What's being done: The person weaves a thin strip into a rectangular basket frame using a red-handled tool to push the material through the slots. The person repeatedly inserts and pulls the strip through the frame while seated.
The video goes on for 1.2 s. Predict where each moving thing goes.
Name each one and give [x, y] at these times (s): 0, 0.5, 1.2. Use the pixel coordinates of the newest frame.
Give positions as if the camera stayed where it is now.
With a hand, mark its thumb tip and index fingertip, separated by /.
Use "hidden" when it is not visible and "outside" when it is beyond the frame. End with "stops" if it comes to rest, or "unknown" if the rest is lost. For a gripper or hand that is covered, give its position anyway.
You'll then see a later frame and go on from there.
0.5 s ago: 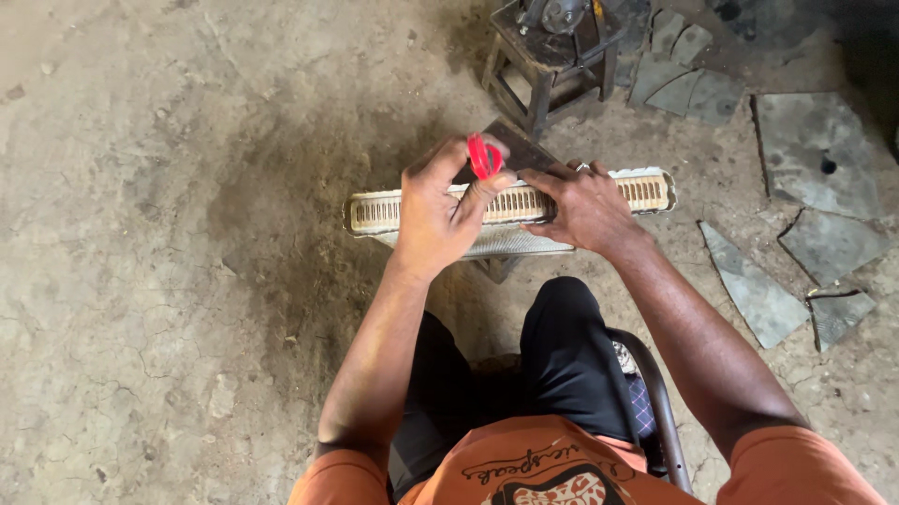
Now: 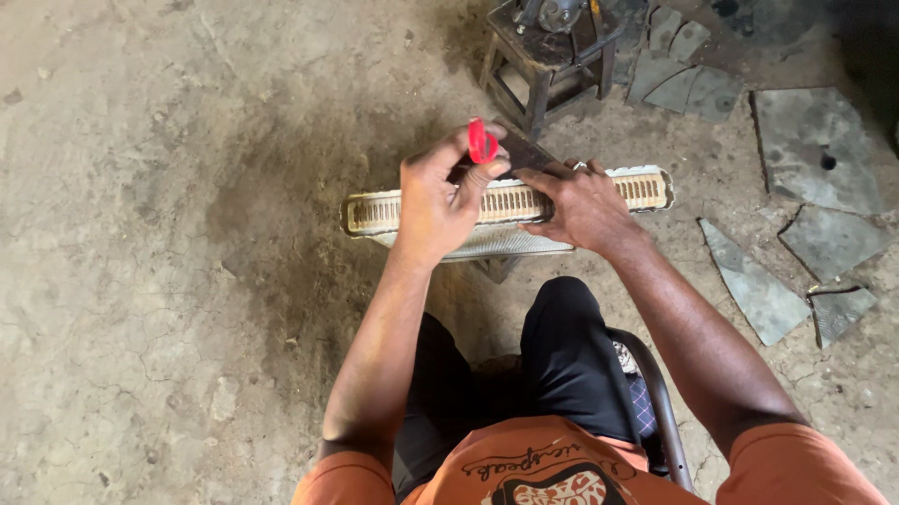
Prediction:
red-handled tool: [482, 143] [496, 175] [495, 176]
left hand: [503, 158]/[497, 138] [507, 188]/[501, 169] [510, 232]/[491, 176]
right hand: [525, 233]/[521, 173] [525, 235]/[520, 175] [521, 227]/[511, 152]

